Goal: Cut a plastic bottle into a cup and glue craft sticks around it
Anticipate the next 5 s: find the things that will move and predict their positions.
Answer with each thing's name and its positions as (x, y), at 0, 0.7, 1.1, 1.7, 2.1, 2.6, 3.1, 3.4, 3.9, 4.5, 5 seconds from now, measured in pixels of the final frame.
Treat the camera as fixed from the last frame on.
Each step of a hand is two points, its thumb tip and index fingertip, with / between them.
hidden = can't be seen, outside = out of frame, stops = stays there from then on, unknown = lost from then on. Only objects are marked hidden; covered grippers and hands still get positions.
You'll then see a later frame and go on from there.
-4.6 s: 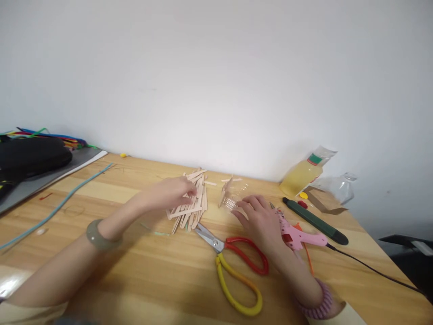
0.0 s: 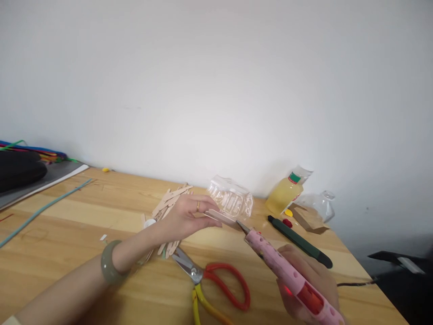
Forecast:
clear plastic cup with craft sticks: (229, 201) (227, 202) (212, 213) (210, 217) (210, 217) (210, 217) (210, 217) (208, 217) (208, 214) (205, 214) (205, 217)
pink hot glue gun: hidden hidden (270, 231) (258, 244) (237, 251) stops
wooden craft stick: hidden hidden hidden hidden (168, 233) (218, 226) (226, 222) (215, 229) (206, 225) stops
left hand: (222, 223)/(222, 221) (210, 215)/(211, 211) (201, 216)/(206, 222) (171, 224)/(174, 224) (158, 228)/(159, 230) (209, 233)/(211, 231) (207, 230)/(214, 226) (199, 207)/(214, 203) (201, 213)/(214, 214) (205, 212)/(208, 219) (203, 213)/(209, 221)

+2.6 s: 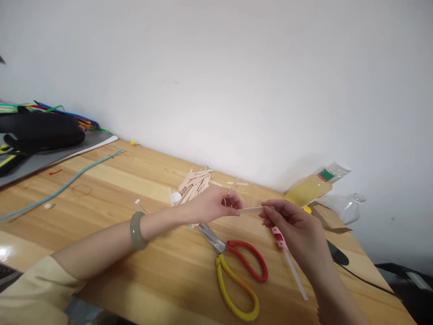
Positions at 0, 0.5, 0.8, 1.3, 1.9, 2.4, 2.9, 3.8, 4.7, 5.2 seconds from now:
clear plastic cup with craft sticks: (245, 198) (245, 198) (240, 199) (236, 197) (232, 197) (233, 199) (235, 201) stops
wooden craft stick: (252, 209) (259, 206) (246, 211) (235, 206) (234, 204) (233, 205) (233, 205) (239, 204) (238, 205) (235, 203)
left hand: (241, 214)/(242, 212) (239, 211)/(244, 208) (229, 189)/(245, 187) (227, 196)/(239, 198) (231, 195)/(233, 202) (229, 196)/(234, 204) (231, 199)/(231, 204) (235, 203)/(228, 204) (235, 202)/(229, 207) (231, 198)/(234, 200)
right hand: (264, 205)/(261, 206) (275, 207)/(271, 202) (260, 204)/(257, 201) (245, 202)/(243, 205) (242, 201)/(240, 203) (242, 200)/(241, 202) (244, 200)/(241, 202) (233, 208)/(238, 209) (234, 208)/(237, 209) (234, 209)/(238, 203)

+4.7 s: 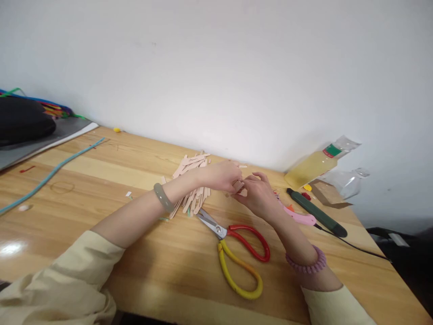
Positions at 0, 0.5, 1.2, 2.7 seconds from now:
left hand: (236, 187)/(229, 192) (230, 182)/(234, 184) (236, 191)/(232, 193) (226, 168)/(231, 166)
right hand: (235, 192)/(238, 193) (235, 193)/(238, 187) (233, 194)/(236, 195) (255, 188)/(254, 190)

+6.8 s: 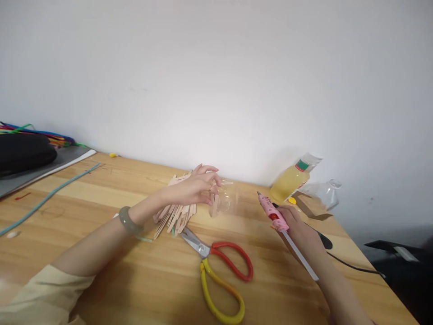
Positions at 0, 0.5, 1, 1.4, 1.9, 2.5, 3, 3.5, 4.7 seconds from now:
pink hot glue gun: (273, 215) (270, 219) (281, 228) stops
wooden craft stick: hidden hidden (181, 219) (181, 205) (216, 216) (218, 210) (214, 207) (217, 208) (219, 205)
left hand: (214, 202)/(215, 201) (204, 189)/(215, 184) (187, 214)/(186, 223) (189, 198)/(195, 201) (220, 198)/(220, 205) (209, 200)/(215, 205) (211, 199)/(212, 204) (212, 201)/(214, 204) (216, 205)/(215, 204)
right hand: (279, 220)/(274, 212) (280, 223)/(274, 209) (289, 215)/(284, 204) (280, 207)/(275, 200) (223, 205)/(215, 197) (224, 202)/(221, 203) (223, 202)/(222, 203) (223, 201)/(220, 199) (220, 210)/(223, 206)

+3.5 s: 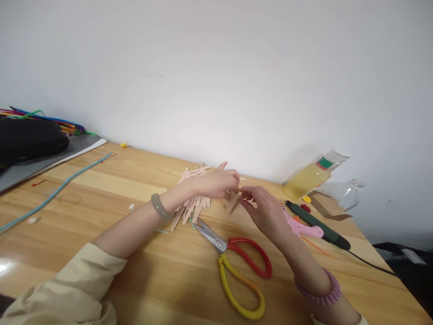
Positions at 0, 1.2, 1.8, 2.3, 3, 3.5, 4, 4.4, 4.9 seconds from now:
clear plastic cup with craft sticks: (234, 198) (240, 199) (237, 203) (236, 202) (237, 201) (237, 202) (244, 196) (255, 166) (250, 177)
left hand: (230, 196)/(231, 200) (234, 201)/(232, 200) (234, 200)/(230, 201) (233, 200)/(230, 202) (234, 200)/(231, 202) (234, 200)/(231, 203) (235, 194)/(231, 198) (250, 175)/(242, 170) (257, 190)/(258, 181)
right hand: (241, 198)/(239, 195) (237, 206)/(240, 202) (237, 205)/(241, 206) (233, 205)/(239, 204) (239, 201)/(239, 204) (237, 201)/(242, 205) (243, 196)/(248, 184) (269, 181)/(268, 169) (269, 184)/(268, 182)

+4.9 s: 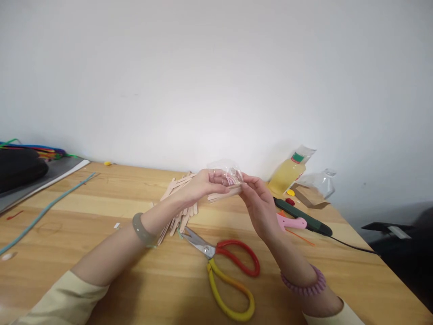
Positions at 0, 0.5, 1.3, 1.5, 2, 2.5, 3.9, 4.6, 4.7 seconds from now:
clear plastic cup with craft sticks: (225, 180) (224, 176) (224, 177) (224, 176) (226, 192) (237, 189) (237, 209) (230, 200) (229, 195)
left hand: (232, 191)/(234, 182) (236, 190)/(232, 182) (233, 188)/(226, 175) (231, 192)/(230, 179) (213, 200)/(225, 200) (224, 219)/(209, 160) (225, 225)/(235, 189) (225, 218)/(226, 180) (225, 216)/(220, 176)
right hand: (243, 184)/(243, 182) (240, 185)/(243, 186) (241, 186)/(243, 184) (243, 185)/(244, 182) (227, 200)/(223, 189) (252, 198)/(260, 191) (233, 216)/(220, 207) (234, 198)/(243, 218) (233, 201)/(234, 208)

